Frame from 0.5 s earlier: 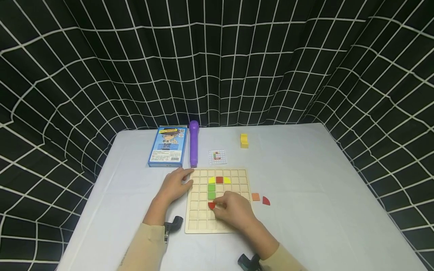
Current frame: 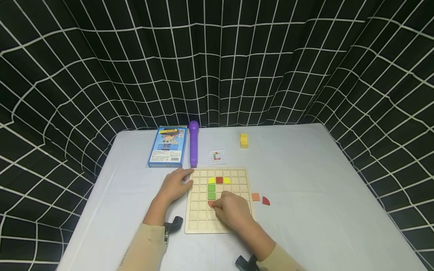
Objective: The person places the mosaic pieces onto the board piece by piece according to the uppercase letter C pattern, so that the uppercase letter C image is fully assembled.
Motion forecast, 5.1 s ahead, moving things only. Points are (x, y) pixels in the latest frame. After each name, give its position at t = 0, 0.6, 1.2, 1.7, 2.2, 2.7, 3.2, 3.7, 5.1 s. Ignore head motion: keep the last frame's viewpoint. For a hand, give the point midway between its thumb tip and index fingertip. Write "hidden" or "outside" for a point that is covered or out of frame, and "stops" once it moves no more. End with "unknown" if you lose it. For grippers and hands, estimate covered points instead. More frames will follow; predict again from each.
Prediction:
orange square mosaic piece: (256, 196) (256, 196) (256, 198) (256, 197) (251, 191) (231, 196) (220, 205) stops
right hand: (217, 207) (231, 202) (260, 200) (263, 200) (257, 193) (238, 197) (227, 206) (227, 206) (271, 203)

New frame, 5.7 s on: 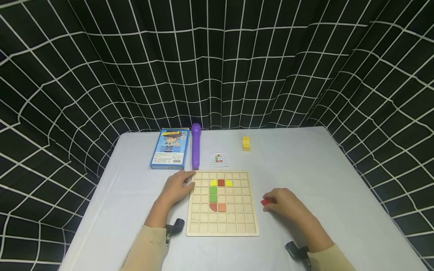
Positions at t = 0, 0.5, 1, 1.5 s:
red quarter-circle mosaic piece: (265, 202) (264, 199) (248, 195) hidden
right hand: (269, 205) (266, 204) (250, 199) unknown

